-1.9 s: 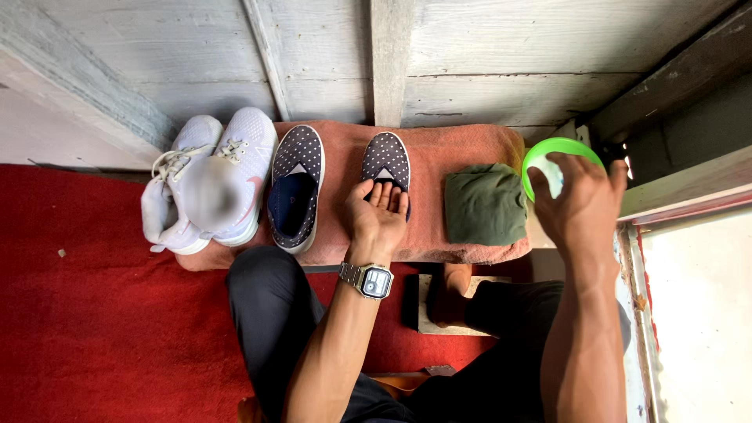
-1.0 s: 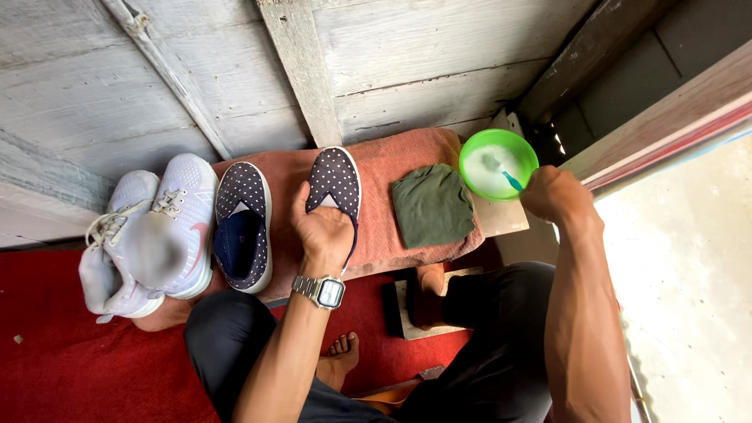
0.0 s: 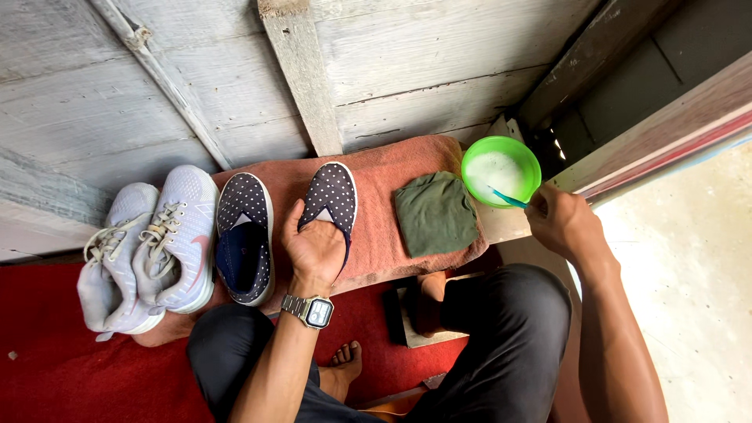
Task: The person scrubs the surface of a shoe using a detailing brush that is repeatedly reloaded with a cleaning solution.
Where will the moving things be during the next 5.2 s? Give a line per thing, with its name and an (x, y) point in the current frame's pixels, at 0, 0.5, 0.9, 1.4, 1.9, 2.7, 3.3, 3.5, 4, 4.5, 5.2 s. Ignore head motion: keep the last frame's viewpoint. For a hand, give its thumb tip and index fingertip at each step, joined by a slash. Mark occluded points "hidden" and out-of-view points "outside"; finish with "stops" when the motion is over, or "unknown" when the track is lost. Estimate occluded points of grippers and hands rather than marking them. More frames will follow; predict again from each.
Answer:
navy polka-dot slip-on shoe: (328, 209) (325, 213) (320, 214) (321, 218) (313, 216) (308, 216) (311, 220) (316, 221) (311, 219) stops
blue toothbrush: (517, 203) (519, 196) (522, 190) (371, 172) (356, 187) (358, 191) (361, 196) (366, 190) (369, 197) (371, 202) (368, 213)
left hand: (296, 195)/(318, 184) (293, 201)/(314, 188) (291, 209)/(313, 188) (279, 207)/(313, 191) (266, 203)/(307, 188) (256, 205)/(300, 183) (260, 210)/(296, 210) (268, 212)/(303, 205) (259, 206)/(298, 216) (253, 208)/(293, 217) (249, 210)/(293, 213)
right hand: (534, 214)/(535, 215) (533, 204)/(528, 222) (536, 201)/(527, 217) (392, 179)/(389, 179) (373, 191)/(370, 185) (378, 197)/(370, 192) (388, 197)/(378, 199) (388, 193)/(386, 194) (392, 200)/(389, 203) (392, 201)/(385, 206) (389, 208)/(384, 213)

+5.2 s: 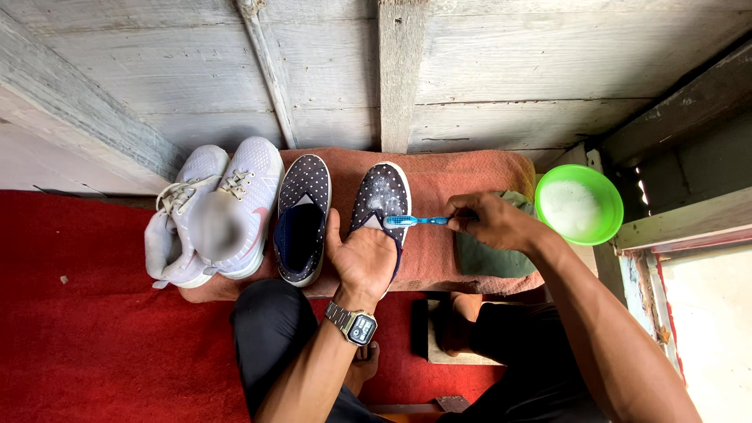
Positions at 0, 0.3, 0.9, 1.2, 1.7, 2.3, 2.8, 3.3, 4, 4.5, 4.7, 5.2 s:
blue toothbrush: (429, 221) (430, 224) (438, 206) (428, 215) (448, 170) (453, 173) (430, 206) (433, 210) (441, 187) (430, 193) (427, 198) (439, 183)
left hand: (322, 196)/(363, 208) (317, 198)/(360, 211) (316, 197)/(359, 213) (323, 192)/(361, 228) (323, 195)/(361, 229) (324, 195)/(363, 228) (319, 189)/(361, 224) (322, 192)/(364, 212) (322, 194)/(369, 215) (325, 196)/(369, 205) (324, 195)/(373, 197) (340, 201)/(389, 186)
right hand: (452, 220)/(445, 224) (452, 225)/(446, 230) (456, 214)/(450, 217) (455, 219)/(447, 219) (472, 185)/(465, 181) (478, 186)/(473, 186) (458, 213)/(452, 209) (462, 217)/(454, 215) (465, 201)/(464, 215) (455, 205)/(453, 208) (455, 207)/(447, 207) (464, 195)/(459, 195)

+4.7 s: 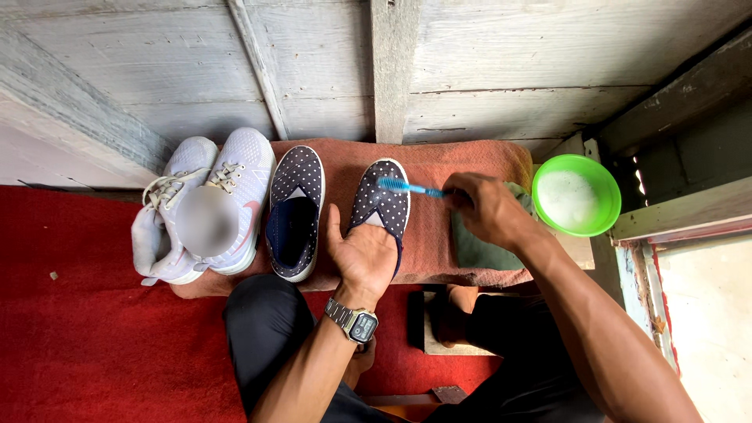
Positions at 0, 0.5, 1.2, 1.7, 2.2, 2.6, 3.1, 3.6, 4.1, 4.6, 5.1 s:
navy polka-dot slip-on shoe: (378, 211) (385, 215) (385, 215) (386, 213) (394, 210) (397, 209) (387, 209) (380, 207) (367, 203) (383, 206) (387, 208)
blue toothbrush: (424, 190) (436, 175) (427, 186) (423, 187) (430, 177) (429, 174) (442, 181) (426, 181) (430, 189) (422, 175) (434, 170)
left hand: (317, 188)/(368, 190) (334, 194)/(384, 178) (337, 195)/(376, 182) (337, 195)/(376, 184) (348, 192)/(384, 178) (352, 193)/(387, 175) (337, 188)/(377, 187) (320, 193)/(360, 199) (304, 197)/(355, 194) (320, 194)/(369, 198) (327, 194)/(375, 196)
right hand: (452, 200)/(444, 199) (461, 187)/(457, 187) (455, 197)/(446, 197) (452, 196)/(439, 193) (456, 188)/(450, 189) (454, 185)/(453, 188) (469, 187)/(468, 185) (448, 190)/(444, 192) (447, 191)/(443, 194) (439, 183)/(441, 185) (450, 180)/(453, 183)

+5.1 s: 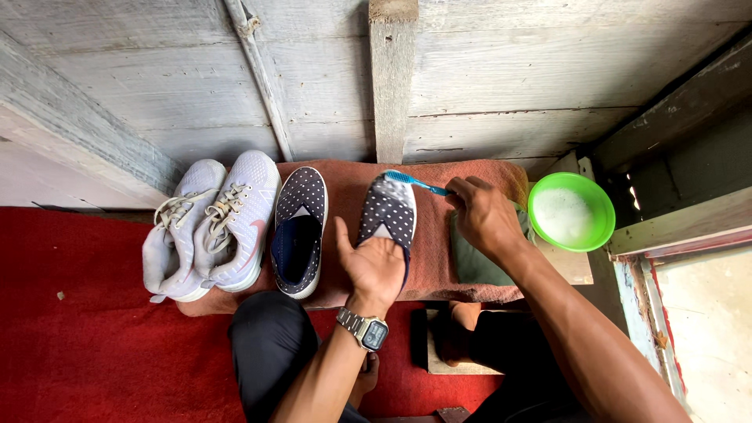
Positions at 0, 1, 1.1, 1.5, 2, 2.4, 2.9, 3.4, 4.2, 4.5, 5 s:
navy polka-dot slip-on shoe: (385, 224) (391, 225) (400, 229) (397, 229) (400, 230) (397, 229) (392, 228) (380, 225) (383, 228) (372, 224) (379, 225)
blue toothbrush: (430, 188) (434, 188) (430, 190) (436, 189) (430, 189) (440, 182) (433, 189) (434, 193) (427, 186) (427, 204) (413, 202)
left hand: (328, 212)/(374, 213) (340, 214)/(384, 198) (351, 213)/(396, 198) (350, 212)/(395, 195) (353, 209)/(397, 191) (350, 209)/(392, 190) (340, 213)/(383, 196) (322, 217)/(366, 203) (323, 218)/(369, 207) (311, 212)/(358, 206) (321, 219)/(375, 205)
right hand: (446, 197)/(449, 200) (455, 194)/(461, 201) (446, 194)/(452, 200) (461, 188)/(464, 195) (459, 190)/(455, 197) (463, 183)/(467, 190) (457, 190)/(460, 199) (457, 197)/(460, 204) (448, 195)/(451, 203) (452, 211)/(449, 216) (434, 213)/(433, 217)

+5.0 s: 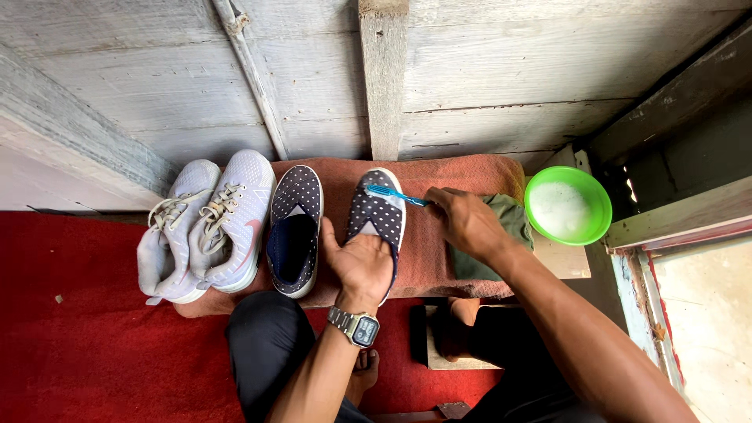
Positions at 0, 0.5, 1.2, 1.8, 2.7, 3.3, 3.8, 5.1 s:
navy polka-dot slip-on shoe: (375, 222) (379, 219) (389, 224) (399, 227) (387, 220) (390, 222) (398, 227) (401, 228)
blue toothbrush: (409, 199) (425, 196) (427, 183) (417, 196) (441, 185) (434, 174) (441, 167) (444, 184)
left hand: (316, 217)/(370, 202) (322, 201)/(374, 192) (342, 208)/(387, 189) (356, 205)/(396, 190) (331, 203)/(381, 187) (332, 203)/(387, 188) (345, 203)/(398, 189) (352, 206)/(404, 189)
right hand: (431, 209)/(429, 213) (447, 206)/(449, 207) (451, 191)/(452, 193) (444, 201)/(442, 205) (463, 187)/(468, 193) (455, 174)/(461, 177) (460, 167)/(465, 168) (473, 179)/(472, 186)

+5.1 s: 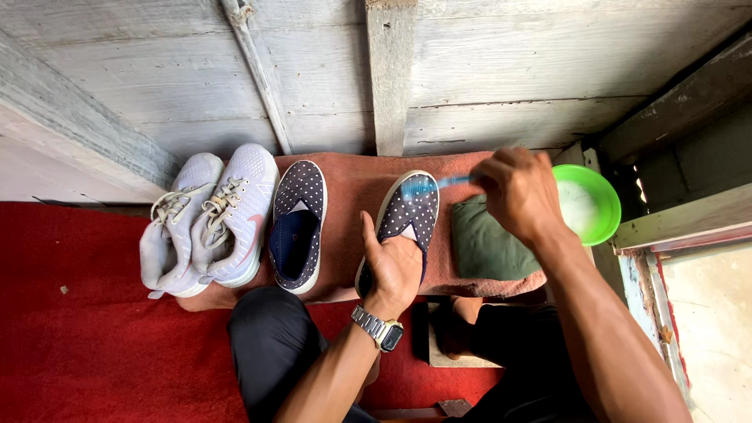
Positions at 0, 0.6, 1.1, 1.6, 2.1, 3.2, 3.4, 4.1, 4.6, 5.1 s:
navy polka-dot slip-on shoe: (405, 226) (406, 225) (402, 222) (399, 221) (397, 223) (388, 218) (389, 217) (391, 216) (397, 218) (399, 218)
blue toothbrush: (450, 181) (459, 169) (453, 150) (438, 169) (430, 190) (478, 153) (548, 149) (591, 267) (609, 226) (595, 242)
left hand: (355, 202)/(408, 186) (354, 203)/(410, 186) (351, 205)/(405, 186) (341, 193)/(404, 184) (343, 203)/(398, 181) (333, 207)/(388, 192) (328, 199)/(385, 191) (341, 209)/(388, 190) (338, 197)/(379, 216) (338, 194)/(377, 224)
right hand: (479, 176)/(478, 184) (487, 170)/(486, 173) (482, 155)/(484, 157) (462, 181)/(464, 178) (455, 210)/(457, 207) (504, 183)/(501, 179) (564, 179)/(561, 181) (617, 282)/(617, 281) (623, 247)/(626, 248) (617, 257)/(619, 266)

